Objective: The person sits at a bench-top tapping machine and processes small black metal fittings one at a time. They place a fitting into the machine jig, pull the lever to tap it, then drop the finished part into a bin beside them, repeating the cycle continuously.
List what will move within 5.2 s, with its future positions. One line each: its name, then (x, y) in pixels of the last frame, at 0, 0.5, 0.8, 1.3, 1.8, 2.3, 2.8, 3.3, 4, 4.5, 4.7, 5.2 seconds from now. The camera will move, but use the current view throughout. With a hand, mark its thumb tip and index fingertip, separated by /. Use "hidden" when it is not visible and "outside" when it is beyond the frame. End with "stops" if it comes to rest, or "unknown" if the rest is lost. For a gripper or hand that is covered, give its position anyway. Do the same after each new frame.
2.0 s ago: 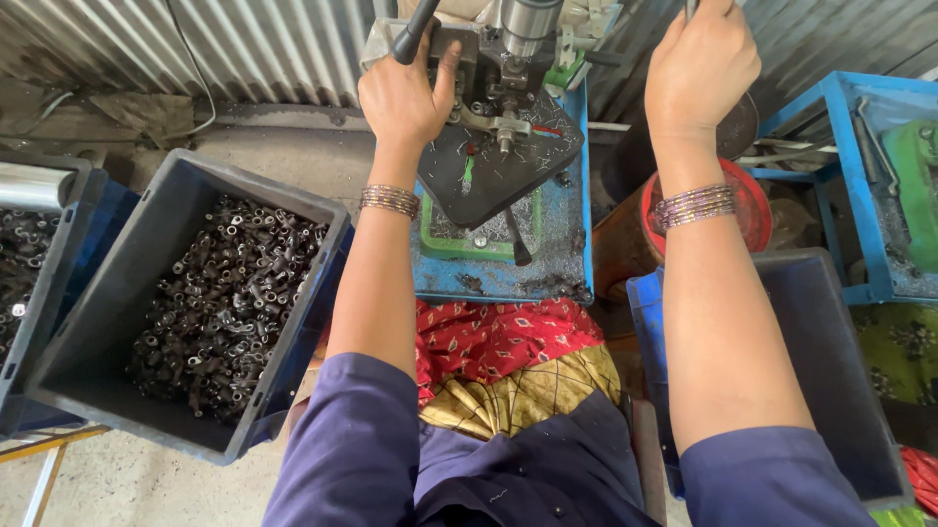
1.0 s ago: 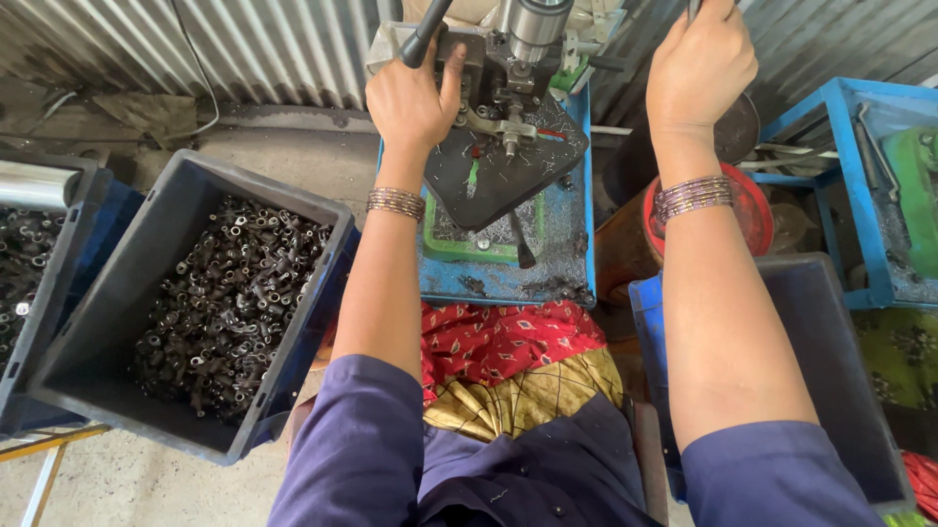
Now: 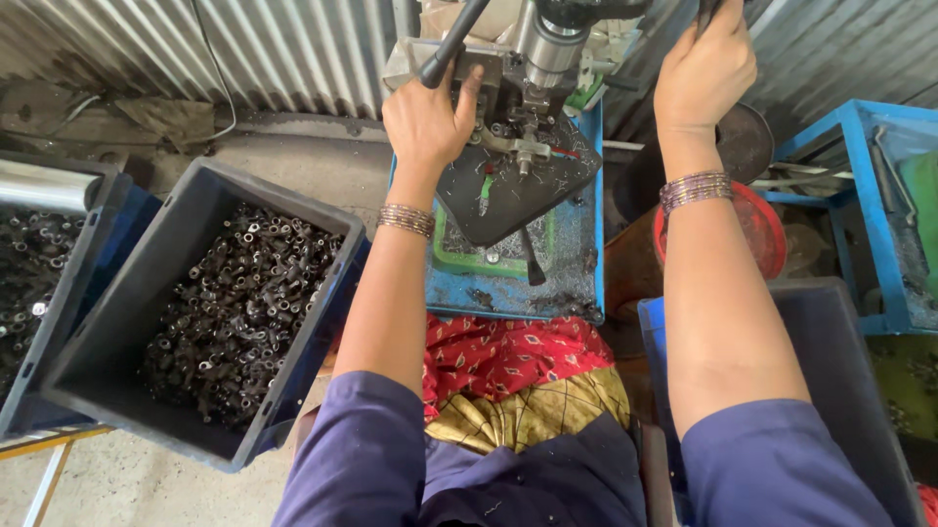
metal feed lever: (706, 15) (733, 24) (722, 28) hidden hidden hidden (725, 32) (727, 35) (737, 20) (719, 15) (718, 40) (707, 45)
metal jig with toggle clamp: (501, 143) (451, 130) (451, 130) (451, 130) (451, 130) (451, 130) (451, 130) (451, 130) (491, 138) stops
small black metal fitting: hidden (510, 114) (530, 121) (561, 184) hidden hidden hidden hidden hidden hidden hidden hidden
small black metal fitting: hidden hidden hidden (488, 134) (488, 134) (490, 137) (508, 126) (512, 119) hidden hidden hidden hidden
left hand: (478, 69)/(451, 58) (510, 126)/(504, 103) (516, 121)/(495, 105) (580, 193)/(566, 166) (570, 201)/(552, 164) (501, 145)/(484, 134) (513, 120)/(511, 113) (514, 111)/(509, 108) (447, 61)/(414, 29) (471, 58)/(441, 81) (467, 61)/(433, 95) (465, 59)/(447, 55)
right hand: (696, 26)/outside (729, 34)/(742, 52) (720, 31)/(734, 40) (723, 37)/(728, 46) (716, 43)/(720, 48) (718, 42)/(726, 48) (721, 34)/(727, 36) (723, 34)/(733, 36) (731, 32)/(741, 49) (714, 41)/(731, 49) (713, 52)/(736, 43) (702, 51)/(725, 44)

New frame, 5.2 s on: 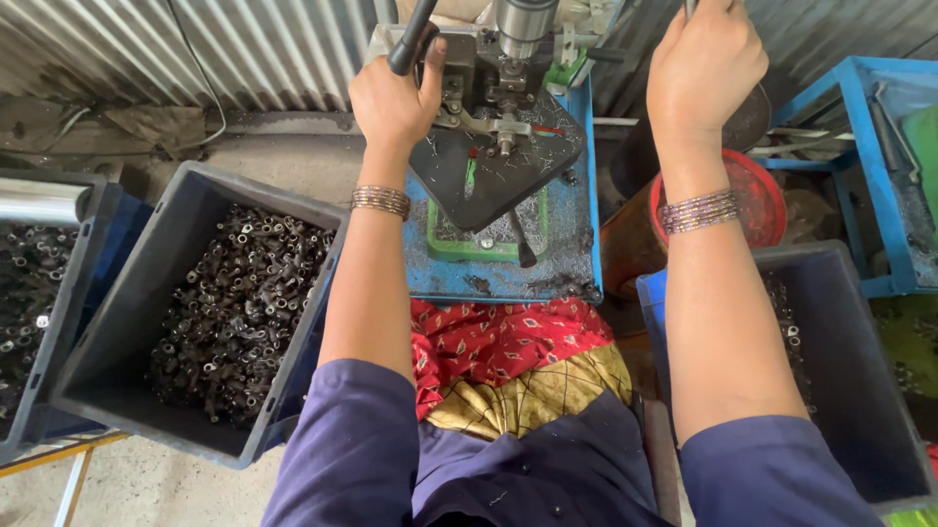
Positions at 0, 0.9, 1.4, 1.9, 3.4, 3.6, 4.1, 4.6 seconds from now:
metal feed lever: (690, 9) (688, 3) outside (686, 1) outside stops
metal jig with toggle clamp: (481, 124) (481, 124) (483, 125) (484, 124) (433, 115) stops
small black metal fitting: hidden hidden hidden hidden (495, 111) (585, 159) hidden hidden
small black metal fitting: hidden hidden hidden hidden hidden (502, 134) (520, 130) (539, 127)
left hand: (443, 42)/(426, 40) (442, 40)/(417, 76) (444, 39)/(414, 87) (444, 39)/(417, 85) (510, 110)/(481, 92) (605, 165)/(580, 138) (514, 144)/(492, 114) (540, 142)/(526, 111)
right hand: (685, 16)/(708, 7) (679, 11)/outside (680, 10)/outside (680, 6)/outside outside/(718, 0) outside outside/(711, 0) outside

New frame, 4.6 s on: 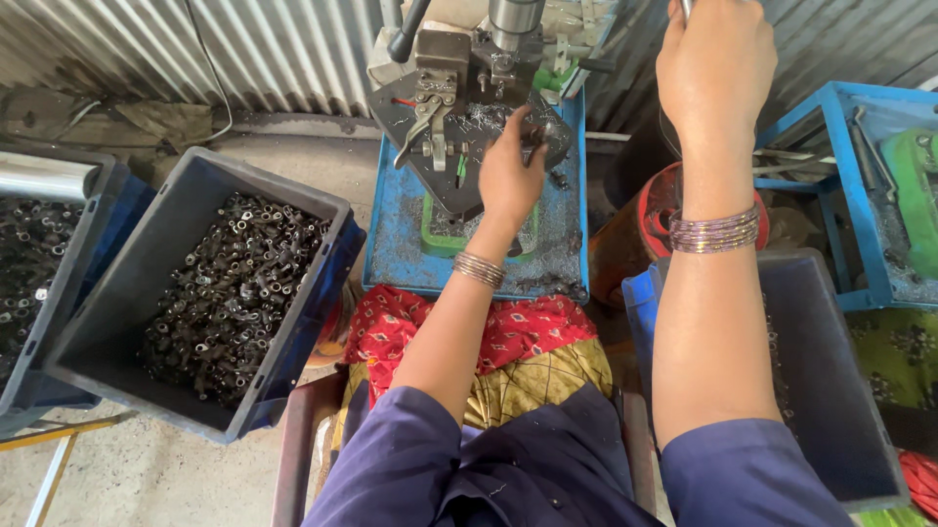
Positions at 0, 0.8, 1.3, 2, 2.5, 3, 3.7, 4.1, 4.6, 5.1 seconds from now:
metal feed lever: (686, 7) (690, 16) (691, 1) (676, 19) (672, 25) (670, 21) (667, 21) (667, 15) (668, 7) (683, 10)
metal jig with toggle clamp: (432, 114) (432, 114) (473, 121) (477, 126) (478, 128) (477, 127) (477, 126) (479, 127) (477, 124) (427, 114)
small black metal fitting: (533, 132) (500, 113) hidden hidden hidden hidden hidden hidden hidden (506, 116)
left hand: (534, 146)/(522, 116) (514, 99)/(514, 95) (440, 46)/(404, 10) (449, 50)/(425, 50) (448, 48)/(423, 50) (446, 48)/(423, 55) (444, 47)/(423, 57) (445, 48)/(425, 56) (441, 55)/(403, 30) (481, 91)/(490, 80)
right hand: (681, 7)/(692, 9) (684, 13)/(695, 16) (688, 13)/(702, 34) (671, 30)/(692, 20) (667, 29)/(689, 22) (662, 29)/(684, 19) (662, 26)/(683, 19) (665, 21)/(677, 28) (659, 17)/outside (680, 9)/(690, 9)

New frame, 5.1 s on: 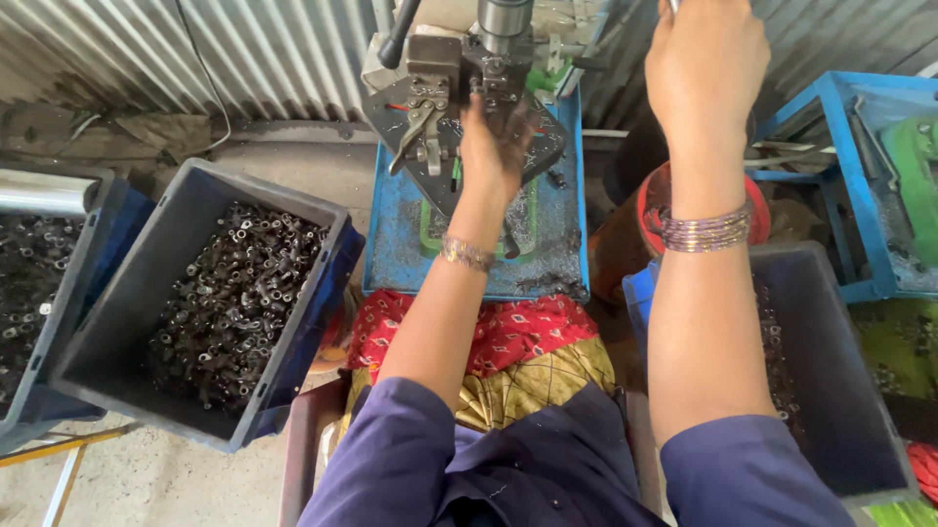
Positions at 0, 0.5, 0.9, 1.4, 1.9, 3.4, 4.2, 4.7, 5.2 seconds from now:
metal jig with toggle clamp: (425, 119) (425, 119) (425, 119) (425, 119) (425, 119) (469, 127) stops
small black metal fitting: hidden hidden hidden (503, 118) (479, 115) hidden hidden hidden hidden
left hand: (475, 93)/(484, 82) (656, 214)/(662, 177) (496, 141)/(489, 109) (516, 117)/(506, 103) (477, 110)/(467, 100) (445, 52)/(415, 34) (439, 50)/(416, 37) stops
right hand: (671, 6)/(681, 5) (670, 11)/(674, 13) (661, 6)/(673, 5) (661, 5)/(675, 13) (666, 6)/(682, 12) (662, 21)/(681, 16) stops

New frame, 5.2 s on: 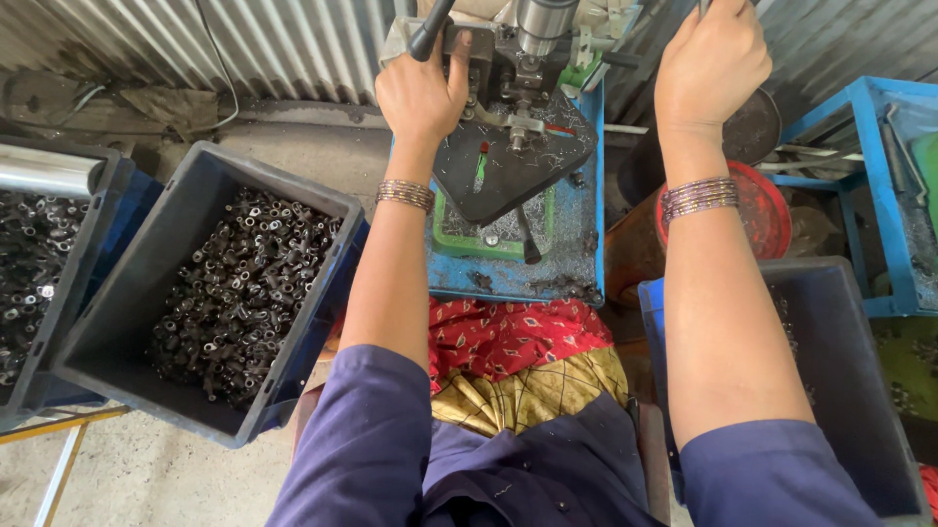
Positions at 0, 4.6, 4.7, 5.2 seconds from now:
metal jig with toggle clamp: (494, 120) (456, 142) stops
left hand: (465, 37)/(443, 27) (442, 338)/(448, 331) (442, 339)/(448, 332) (436, 344)/(441, 338)
right hand: (696, 18)/(722, 5) (888, 69)/(876, 88) (834, 126)/(817, 131) (577, 289)/(587, 281)

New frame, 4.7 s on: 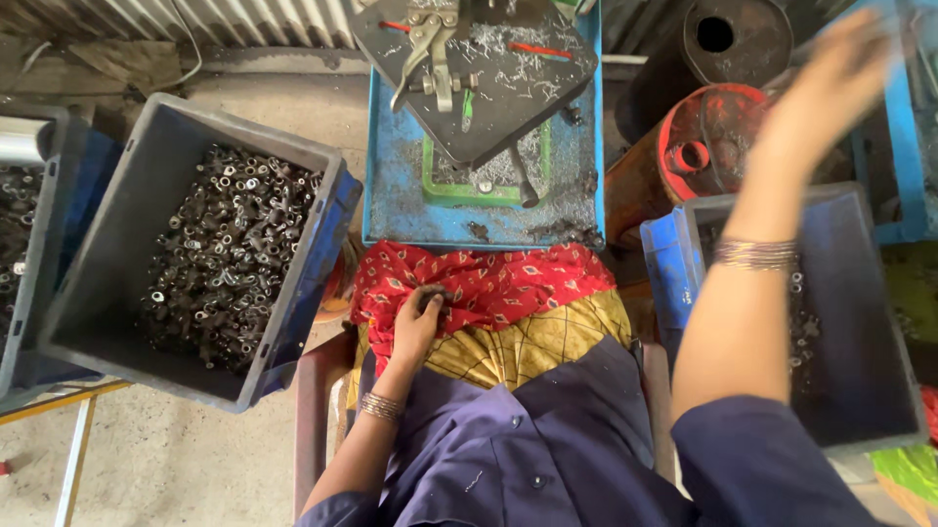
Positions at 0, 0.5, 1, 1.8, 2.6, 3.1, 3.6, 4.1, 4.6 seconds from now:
bunch of black metal fittings: (555, 231) (555, 231) (555, 231) (546, 232) (538, 231) (603, 230) hidden hidden hidden
small black metal fitting: (478, 231) (478, 231) (478, 231) (478, 231) (478, 231) (478, 231) (478, 231) (474, 233) (509, 228)
left hand: (441, 293)/(446, 286) (435, 299)/(440, 292) (435, 299)/(439, 291) (428, 302)/(434, 293) stops
right hand: (860, 32)/(840, 40) (576, 234)/(586, 226) (556, 230)/(576, 213) (549, 240)/(546, 216) (529, 241)/(525, 222) (619, 200)/(613, 211) unknown

